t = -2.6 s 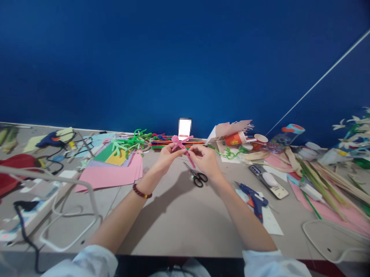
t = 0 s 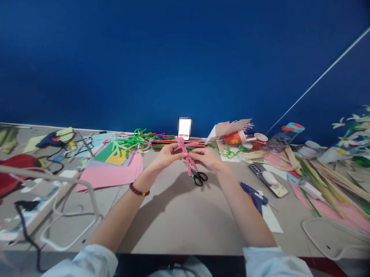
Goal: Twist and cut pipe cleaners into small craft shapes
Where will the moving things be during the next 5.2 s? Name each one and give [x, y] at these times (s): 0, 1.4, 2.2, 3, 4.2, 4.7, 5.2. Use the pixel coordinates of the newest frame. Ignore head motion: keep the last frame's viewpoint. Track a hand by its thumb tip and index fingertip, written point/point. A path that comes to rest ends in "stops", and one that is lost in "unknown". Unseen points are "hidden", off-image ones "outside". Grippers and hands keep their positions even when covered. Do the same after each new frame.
pink pipe cleaner figure: [186, 154] [189, 150] [193, 145] [192, 151] stops
right hand: [189, 154]/[186, 156] [190, 151]/[189, 146] [192, 152]/[187, 148] [194, 150]/[190, 150] [191, 152]/[191, 151] [189, 154]/[190, 152] [193, 148]/[191, 149]

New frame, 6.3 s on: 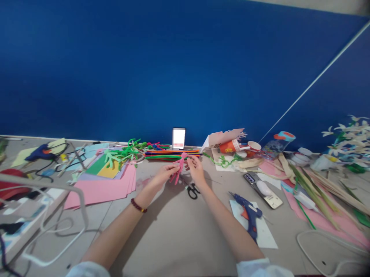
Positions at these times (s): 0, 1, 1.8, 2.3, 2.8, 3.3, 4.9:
pink pipe cleaner figure: [181, 165] [161, 144] stops
left hand: [181, 168]/[181, 173] [159, 144]/[158, 145] [174, 159]/[176, 152] [178, 163]/[177, 152] [173, 158]/[171, 151] [173, 156]/[171, 151] unknown
right hand: [188, 159]/[187, 157] [181, 169]/[178, 169] [183, 165]/[182, 166] [184, 161]/[187, 151] [177, 169]/[180, 150] [190, 159]/[188, 152] [193, 157]/[192, 158]

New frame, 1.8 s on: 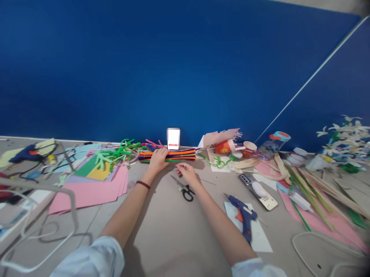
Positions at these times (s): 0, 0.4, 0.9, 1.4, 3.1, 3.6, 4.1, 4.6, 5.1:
yellow pipe cleaner: hidden hidden hidden hidden [204, 206] [206, 196] [212, 194] [251, 174] [272, 189]
yellow pipe cleaner: hidden hidden hidden hidden hidden [189, 155] [195, 153] [237, 143] [276, 156]
right hand: [177, 166]/[177, 166] [178, 162]/[181, 151] [169, 171]/[173, 151] [183, 160]/[181, 153] [186, 158]/[185, 159] [190, 158]/[188, 158] [200, 154]/[198, 155] [281, 150]/[281, 152] [335, 177]/[333, 181]

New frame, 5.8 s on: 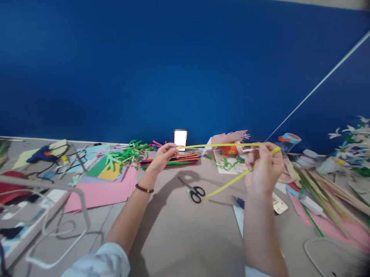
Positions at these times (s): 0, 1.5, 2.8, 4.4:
yellow pipe cleaner: [240, 177] [200, 180] hidden hidden
yellow pipe cleaner: [220, 145] [185, 188] [180, 179] [172, 185]
left hand: [176, 150]/[176, 148] [193, 153]/[194, 154] [187, 162]/[185, 162] [187, 163]/[185, 157]
right hand: [261, 144]/[262, 148] [197, 153]/[199, 155] [189, 165]/[189, 157] [186, 165]/[186, 158]

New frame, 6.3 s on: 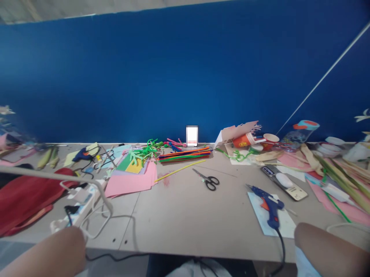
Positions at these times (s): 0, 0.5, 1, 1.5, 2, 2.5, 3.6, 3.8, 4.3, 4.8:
yellow pipe cleaner: hidden hidden [232, 203] [209, 170] [205, 161] [208, 150] [193, 171] [191, 171] [188, 171] [186, 170]

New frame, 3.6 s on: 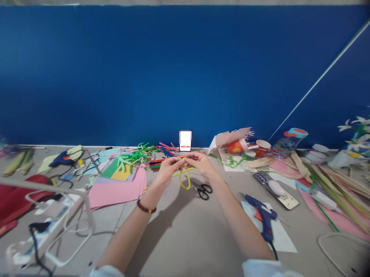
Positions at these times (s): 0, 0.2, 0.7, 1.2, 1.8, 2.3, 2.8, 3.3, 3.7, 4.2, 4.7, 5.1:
yellow pipe cleaner: [185, 180] [183, 180] [180, 180] [178, 179] [178, 180] [177, 178] [176, 174] [178, 178] [179, 165] [180, 160] stops

